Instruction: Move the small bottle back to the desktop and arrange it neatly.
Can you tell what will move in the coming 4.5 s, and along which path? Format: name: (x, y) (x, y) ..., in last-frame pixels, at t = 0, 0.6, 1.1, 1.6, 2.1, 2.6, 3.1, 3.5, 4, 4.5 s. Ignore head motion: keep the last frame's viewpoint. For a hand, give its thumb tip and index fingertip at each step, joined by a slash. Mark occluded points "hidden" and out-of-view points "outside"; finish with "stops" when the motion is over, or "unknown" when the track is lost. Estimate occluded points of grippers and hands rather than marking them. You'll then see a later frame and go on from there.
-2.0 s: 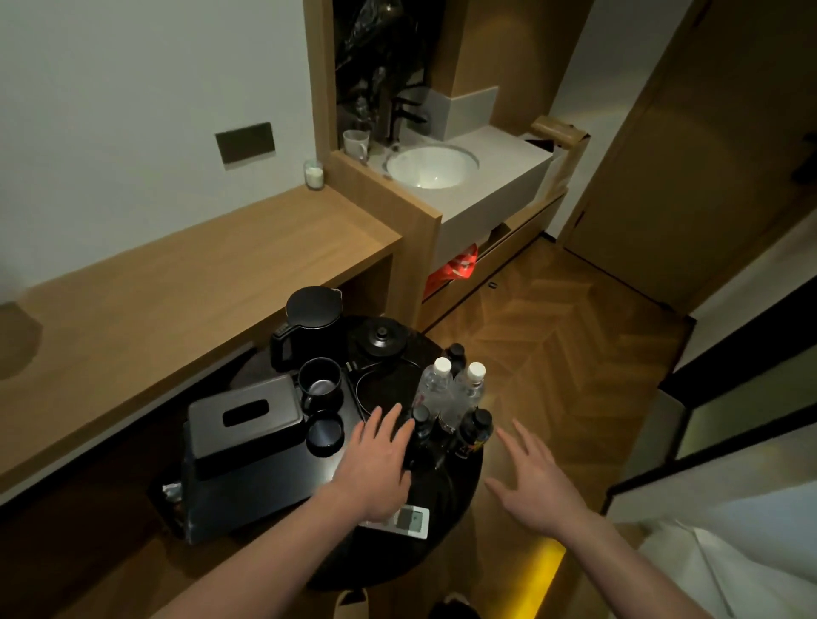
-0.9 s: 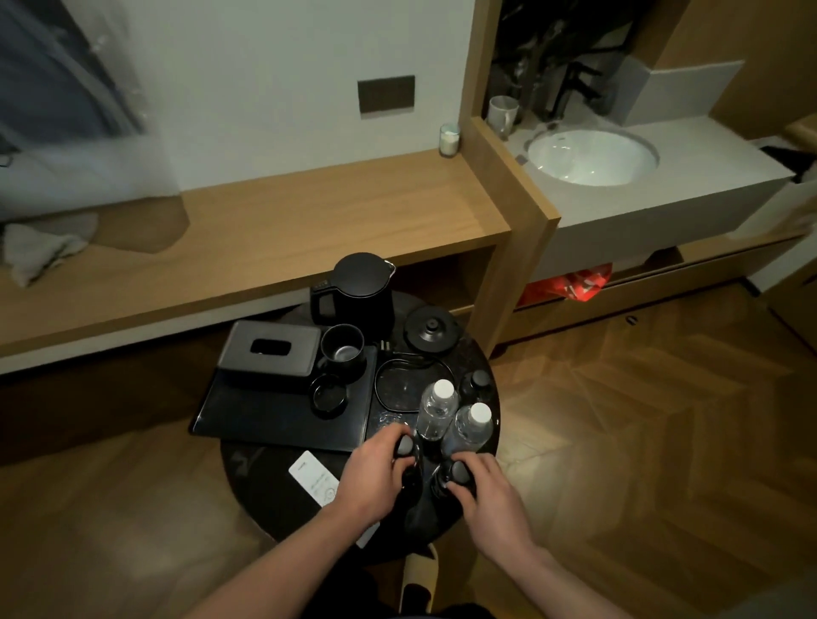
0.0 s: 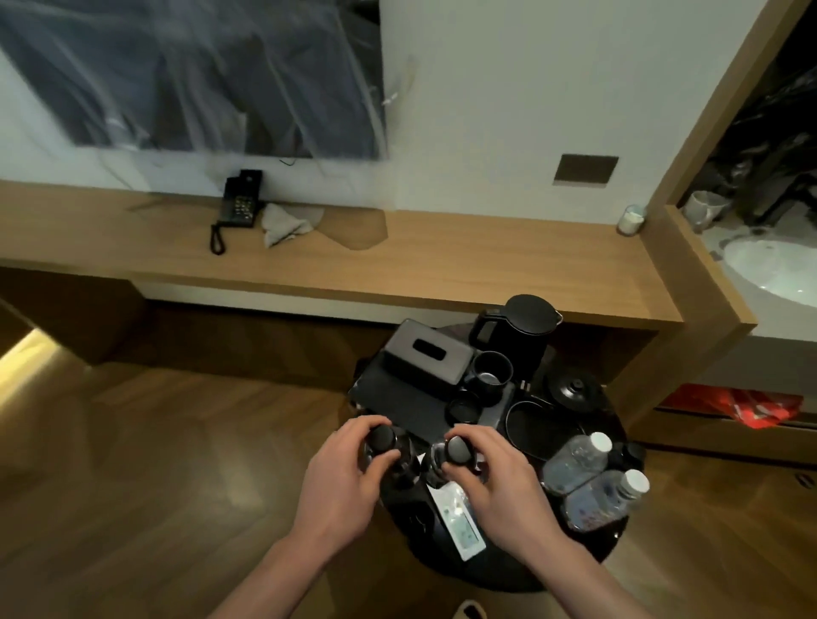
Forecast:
small dark bottle with black cap: (393, 452) (88, 491) outside outside outside outside outside outside outside outside
small dark bottle with black cap: (446, 459) (152, 467) outside outside outside outside outside outside outside outside
left hand: (395, 452)/(393, 425) (73, 480)/(67, 451) outside outside outside outside outside outside outside outside
right hand: (447, 467)/(448, 440) (133, 459)/(134, 428) outside outside outside outside outside outside outside outside

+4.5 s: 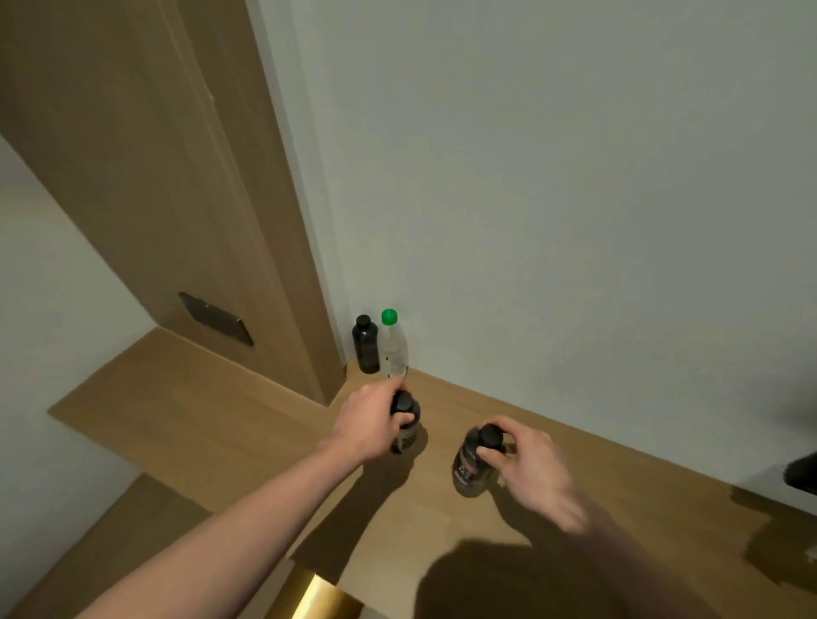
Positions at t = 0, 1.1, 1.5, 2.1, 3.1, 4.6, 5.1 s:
small dark bottle with black cap: (405, 422) (424, 368) (422, 366) (419, 360) (419, 360) hidden hidden
small dark bottle with black cap: (476, 461) (458, 376) (443, 372) (442, 374) (442, 374) hidden hidden
left hand: (413, 414)/(407, 396) (407, 343)/(417, 331) (402, 348)/(424, 328) (388, 382)/(410, 341) outside unknown
right hand: (479, 447)/(477, 430) (454, 361)/(456, 348) (441, 358)/(443, 346) (431, 369)/(449, 344) outside unknown

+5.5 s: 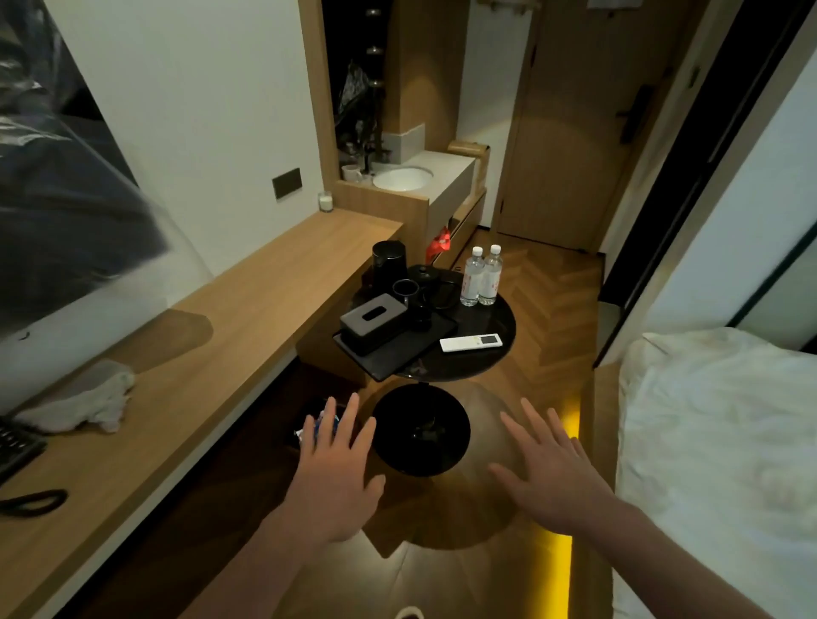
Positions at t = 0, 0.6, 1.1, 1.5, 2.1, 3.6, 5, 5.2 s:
clear water bottle with white cap: (472, 277) (472, 277) (472, 277) (472, 277) (472, 277) (480, 273) (484, 447) (453, 482)
clear water bottle with white cap: (490, 276) (490, 276) (490, 276) (490, 276) (490, 276) (494, 269) (453, 386) (414, 414)
left hand: (387, 465)/(376, 405) (465, 334)/(455, 300) (510, 292)/(492, 266) (502, 268)/(484, 248) (493, 250)/(481, 231) (487, 244)/(481, 237) (501, 403)/(487, 390) (469, 439)/(453, 425)
right hand: (489, 458)/(502, 403) (533, 334)/(542, 304) (561, 282)/(559, 262) (544, 260)/(540, 242) (513, 240)/(506, 223) (500, 248)/(493, 242) (465, 350)/(454, 348) (424, 378)/(409, 379)

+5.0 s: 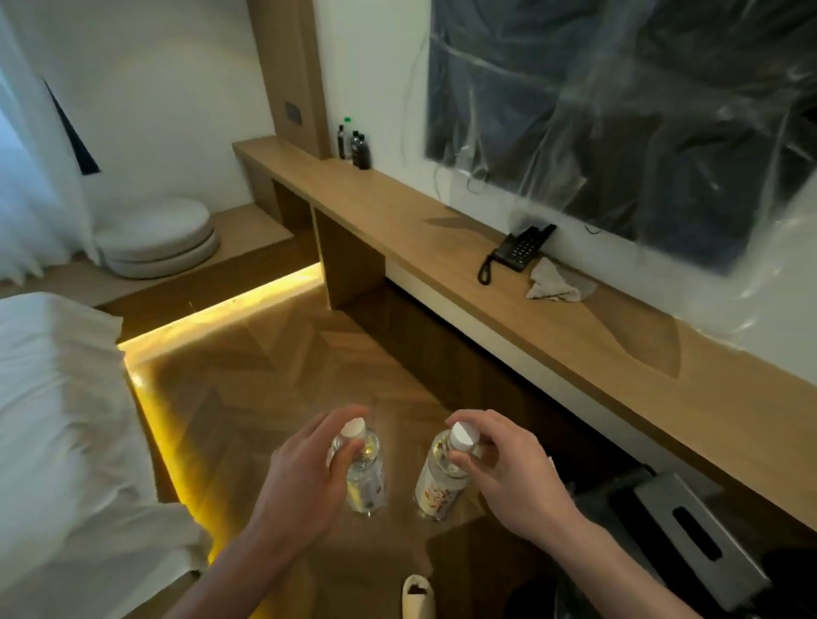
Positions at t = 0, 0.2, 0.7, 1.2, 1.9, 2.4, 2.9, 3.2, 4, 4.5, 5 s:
clear water bottle with white cap: (361, 468) (345, 420) (300, 347) (266, 278) (272, 215) (269, 195) (277, 172) (300, 169) (353, 169) (375, 172) (379, 173)
clear water bottle with white cap: (444, 473) (424, 416) (367, 326) (320, 262) (317, 202) (308, 181) (313, 165) (331, 161) (359, 158) (368, 156) (378, 156)
left hand: (359, 440)/(369, 412) (341, 385)/(348, 358) (287, 299)/(290, 275) (247, 230)/(249, 211) (260, 168)/(262, 155) (257, 148)/(258, 137) (266, 127)/(268, 119) (290, 123)/(293, 118) (342, 128)/(348, 125) (362, 131)/(367, 129) (365, 131)/(372, 129)
right hand: (454, 455)/(446, 422) (428, 392)/(422, 363) (366, 293)/(357, 273) (311, 228)/(308, 215) (309, 172)/(306, 160) (300, 151)/(297, 142) (306, 139)/(304, 129) (322, 136)/(323, 127) (353, 135)/(355, 129) (362, 133)/(364, 127) (372, 134)/(374, 127)

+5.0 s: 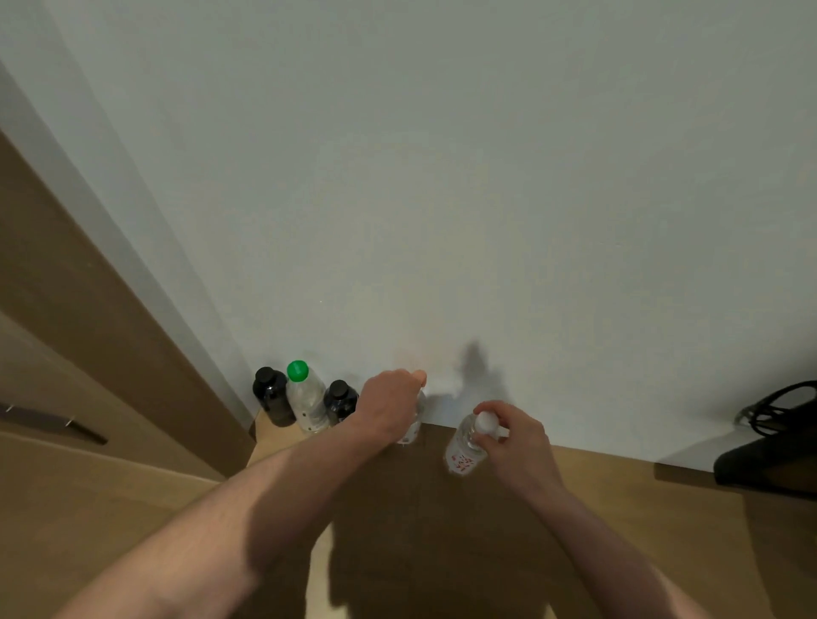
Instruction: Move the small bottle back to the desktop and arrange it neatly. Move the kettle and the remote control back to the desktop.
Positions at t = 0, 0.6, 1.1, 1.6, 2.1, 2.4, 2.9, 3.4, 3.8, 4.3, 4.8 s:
clear water bottle with white cap: (412, 419) (408, 417) (404, 414) (407, 410) (403, 399) (403, 399) (403, 399) hidden hidden hidden hidden
clear water bottle with white cap: (470, 444) (444, 422) (440, 420) (443, 420) (443, 420) (443, 420) (443, 420) hidden hidden hidden hidden
left hand: (403, 401)/(416, 383) (389, 397)/(414, 379) (382, 409)/(409, 385) (392, 441)/(408, 408) (432, 536)/(455, 468) outside outside unknown
right hand: (476, 435)/(476, 415) (449, 410)/(447, 393) (447, 404)/(448, 397) (450, 427)/(458, 391) (535, 556)/(550, 493) outside unknown

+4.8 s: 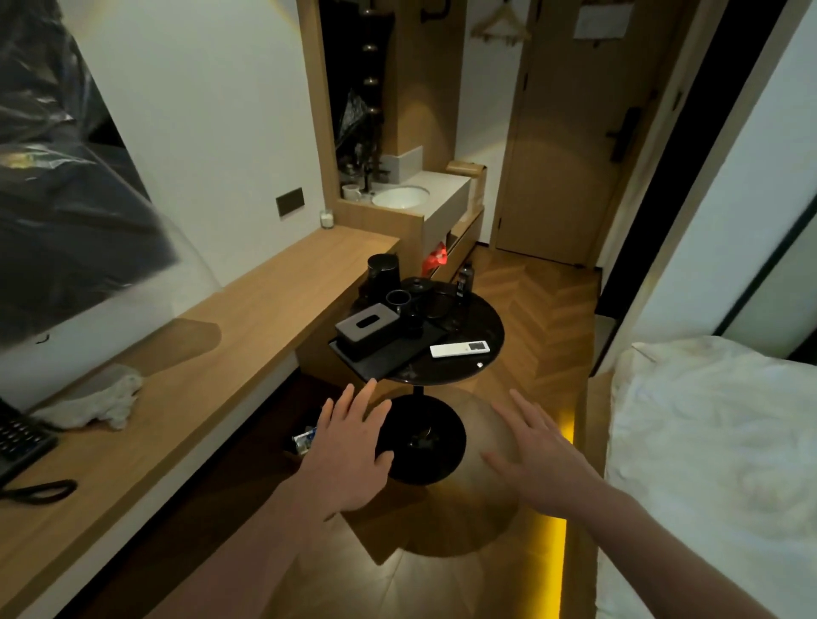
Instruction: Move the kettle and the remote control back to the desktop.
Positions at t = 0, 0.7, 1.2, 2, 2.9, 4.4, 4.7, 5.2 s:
small dark bottle with black cap: (465, 281) (465, 281) (465, 281) (465, 281) (463, 280) (463, 279) (461, 279) (437, 290)
white remote control: (460, 348) (460, 348) (460, 348) (460, 348) (460, 348) (460, 351) (458, 338) (456, 324)
left hand: (393, 437)/(390, 385) (430, 349)/(417, 315) (454, 299)/(440, 279) (448, 290)/(427, 284) (417, 297)/(404, 301) (465, 342)/(461, 358) (464, 334)/(462, 344) (454, 320)/(451, 324)
right hand: (480, 445)/(491, 391) (519, 332)/(520, 301) (515, 281)/(515, 261) (491, 258)/(481, 247) (471, 267)/(460, 263) (470, 265)/(462, 261) (469, 265)/(461, 261) (449, 273)/(438, 269)

